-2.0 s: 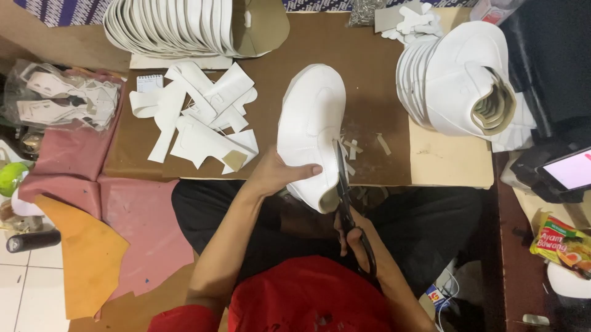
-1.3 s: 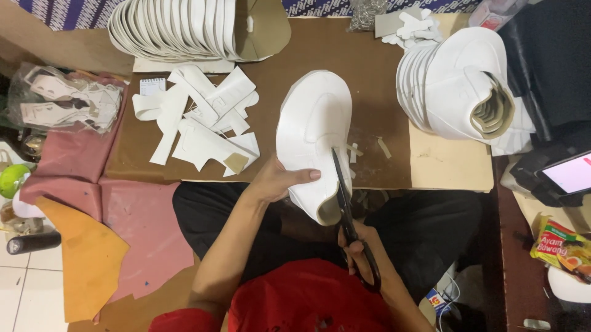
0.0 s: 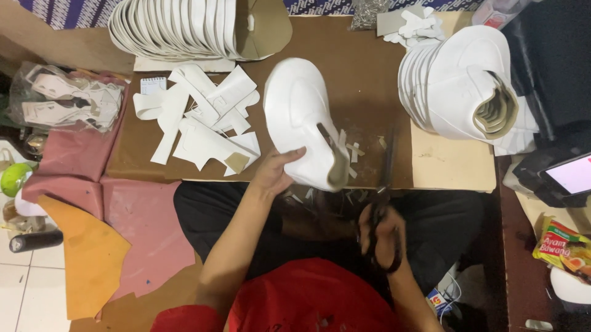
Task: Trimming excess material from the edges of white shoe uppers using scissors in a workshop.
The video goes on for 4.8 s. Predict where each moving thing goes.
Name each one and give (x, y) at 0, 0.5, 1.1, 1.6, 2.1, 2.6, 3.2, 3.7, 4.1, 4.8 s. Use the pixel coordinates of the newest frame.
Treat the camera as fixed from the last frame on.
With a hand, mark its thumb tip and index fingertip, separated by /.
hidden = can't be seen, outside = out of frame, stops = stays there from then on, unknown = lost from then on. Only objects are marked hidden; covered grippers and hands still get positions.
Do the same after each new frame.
large black scissors: (382, 203) (372, 137) stops
white shoe upper with tan lining: (305, 124) (306, 126) (330, 135) (329, 141) (431, 129) (466, 81) (467, 73) (475, 81) stops
white shoe upper with tan lining: (261, 27) (261, 27) (261, 27) (261, 27) (261, 27) (261, 27) (261, 27) (255, 16) (279, 8) (342, 63)
left hand: (304, 150)/(309, 131) (291, 131)/(301, 127) (283, 131)/(308, 123) (300, 139)/(308, 125) (399, 161)/(406, 134) (447, 104)/(416, 76) (457, 134)/(463, 76) (230, 21)/outside outside (325, 154)/(300, 116)
right hand: (377, 224)/(357, 223) (365, 152)/(384, 144) (361, 126)/(350, 124) (371, 131)/(358, 130) (434, 187)/(493, 146) (518, 93)/(520, 83) (457, 98)/(496, 73) (468, 118)/(515, 102) (421, 144)/(430, 136) (337, 103)/(340, 96)

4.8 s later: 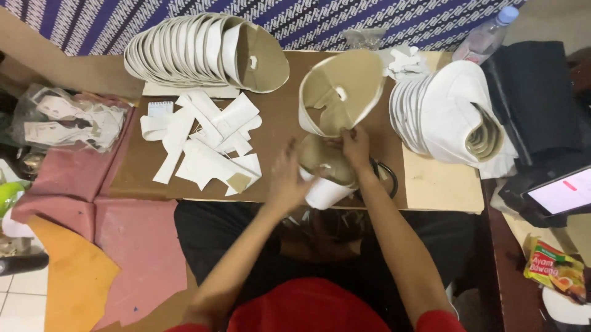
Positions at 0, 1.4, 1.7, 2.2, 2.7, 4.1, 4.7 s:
large black scissors: (381, 173) (366, 165) (366, 161) (359, 219) (346, 226) (335, 203) (376, 209)
white shoe upper with tan lining: (328, 172) (319, 141) (315, 144) (312, 150) (313, 149) (313, 151) (312, 145)
white shoe upper with tan lining: (341, 93) (288, 71) stops
left hand: (325, 175)/(302, 139) (305, 157)/(301, 158) (300, 169)/(273, 145) (320, 167)/(311, 177) (318, 174)/(314, 177) (316, 181)/(313, 184) (301, 171)/(295, 149)
right hand: (335, 128)/(337, 122) (369, 164)/(385, 161) (368, 183)/(384, 174) (349, 228)/(352, 236) (353, 223)/(337, 250) (359, 194)/(332, 223) (367, 208)/(366, 225)

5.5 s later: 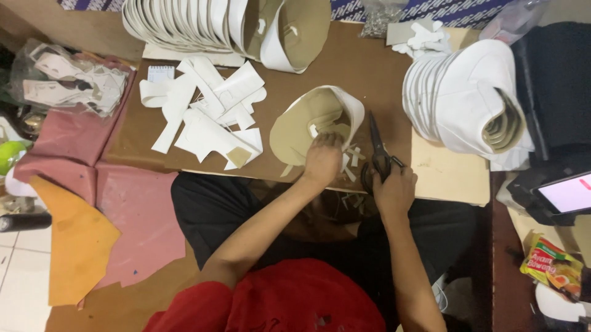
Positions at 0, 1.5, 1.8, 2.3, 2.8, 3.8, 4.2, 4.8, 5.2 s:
large black scissors: (380, 153) (380, 152) (359, 184) (344, 184) (344, 184) (360, 176) (380, 147) (372, 142) (360, 183)
white shoe upper with tan lining: (317, 123) (308, 147) (308, 148) (311, 155) (314, 158) (315, 156) (323, 154) (312, 133) (289, 131)
left hand: (342, 154)/(339, 136) (306, 140)/(302, 132) (306, 142)/(299, 126) (322, 149)/(312, 134) (328, 150)/(317, 136) (311, 152)/(307, 132) (317, 166)/(317, 157) (281, 134)/(305, 131) (295, 161)/(293, 127)
right hand: (374, 172)/(393, 165) (375, 173)/(392, 164) (352, 193)/(351, 192) (337, 190)/(333, 177) (347, 196)/(325, 200) (354, 184)/(350, 192) (368, 149)/(362, 163) (333, 163)/(354, 161) (337, 195)/(350, 189)

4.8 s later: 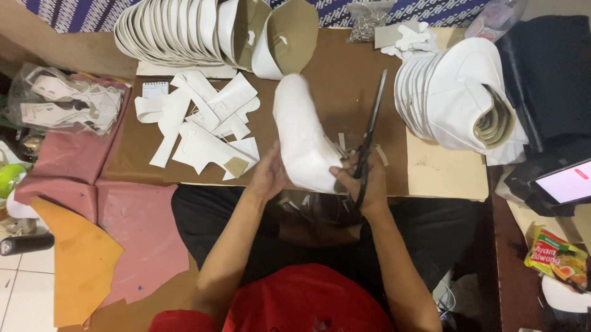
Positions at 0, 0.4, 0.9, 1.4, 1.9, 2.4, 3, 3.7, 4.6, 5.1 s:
large black scissors: (367, 144) (357, 185) (337, 215) (336, 215) (334, 206) (336, 208) (337, 207) (340, 203) (373, 156) (377, 151)
white shoe upper with tan lining: (307, 138) (284, 137) (271, 138) (290, 140) (301, 144) (302, 145) (304, 145) (295, 139) (294, 140) (316, 146)
left hand: (275, 140)/(300, 136) (291, 167)/(288, 133) (274, 169)/(277, 139) (299, 159)/(292, 125) (311, 165)/(305, 137) (313, 164)/(307, 138) (315, 164)/(309, 137) (300, 156)/(297, 132) (286, 137)/(293, 126) (295, 140)/(312, 131)
right hand: (329, 167)/(350, 163) (335, 199)/(347, 192) (325, 239)/(332, 232) (335, 229)/(328, 231) (337, 221)/(323, 227) (344, 223)/(327, 233) (343, 220)/(333, 237) (331, 222)/(340, 235) (347, 155)/(362, 157) (358, 150)/(362, 159)

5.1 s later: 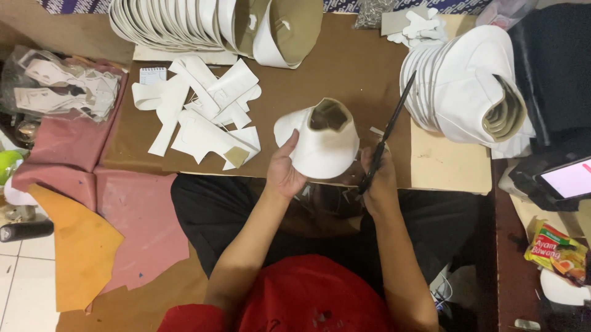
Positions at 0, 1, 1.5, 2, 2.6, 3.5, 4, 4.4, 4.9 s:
large black scissors: (381, 144) (396, 148) (350, 223) (342, 227) (354, 224) (401, 151) (410, 146) (432, 159) (433, 160)
white shoe upper with tan lining: (319, 138) (317, 148) (278, 130) (269, 134) (270, 132) (317, 136) (317, 157) (320, 162) (329, 157)
left hand: (298, 132)/(315, 123) (302, 161)/(311, 145) (290, 157)/(292, 142) (297, 167)/(286, 157) (295, 159)/(285, 151) (294, 141)/(309, 124) (284, 198)/(305, 171) (291, 183)/(296, 144) (296, 158)/(291, 137)
right hand: (362, 142)/(366, 152) (355, 155)/(369, 158) (376, 259)/(339, 252) (344, 272)/(344, 258) (358, 256)/(350, 250) (371, 156)/(367, 161) (362, 179)/(382, 171) (359, 188)/(391, 175) (367, 184)/(391, 180)

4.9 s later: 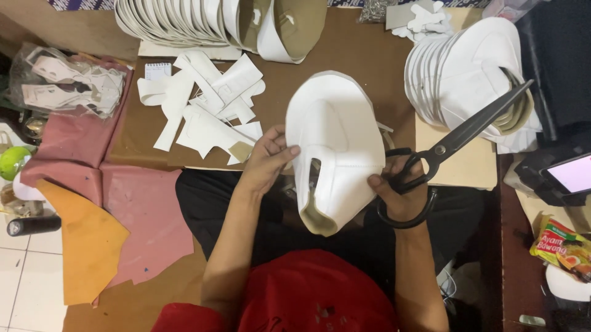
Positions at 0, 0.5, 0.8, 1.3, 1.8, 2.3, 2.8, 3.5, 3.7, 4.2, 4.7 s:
large black scissors: (439, 151) (420, 159) (409, 158) (368, 201) (373, 205) (367, 204) (366, 207) (367, 207) (366, 209) (368, 215) (367, 214)
white shoe upper with tan lining: (333, 149) (330, 181) (321, 180) (316, 181) (321, 180) (312, 181) (308, 185) (304, 181) (299, 178) (298, 180) (300, 187)
left hand: (301, 151)/(296, 130) (310, 160)/(305, 149) (323, 158)/(319, 134) (306, 149)/(310, 127) (309, 146)/(309, 127) (308, 147)/(311, 131) (312, 153)/(322, 144) (330, 162)/(311, 160) (328, 164)/(310, 163) (333, 183)/(320, 172) (329, 196)/(326, 167)
right hand: (372, 176)/(396, 172) (363, 182)/(385, 179) (357, 181)/(376, 173) (368, 220)/(353, 207) (361, 233)/(337, 191) (363, 251)/(358, 230) (374, 244)/(348, 199) (372, 238)/(351, 207) (373, 243)/(358, 230) (363, 243)/(376, 240) (365, 239)/(374, 237)

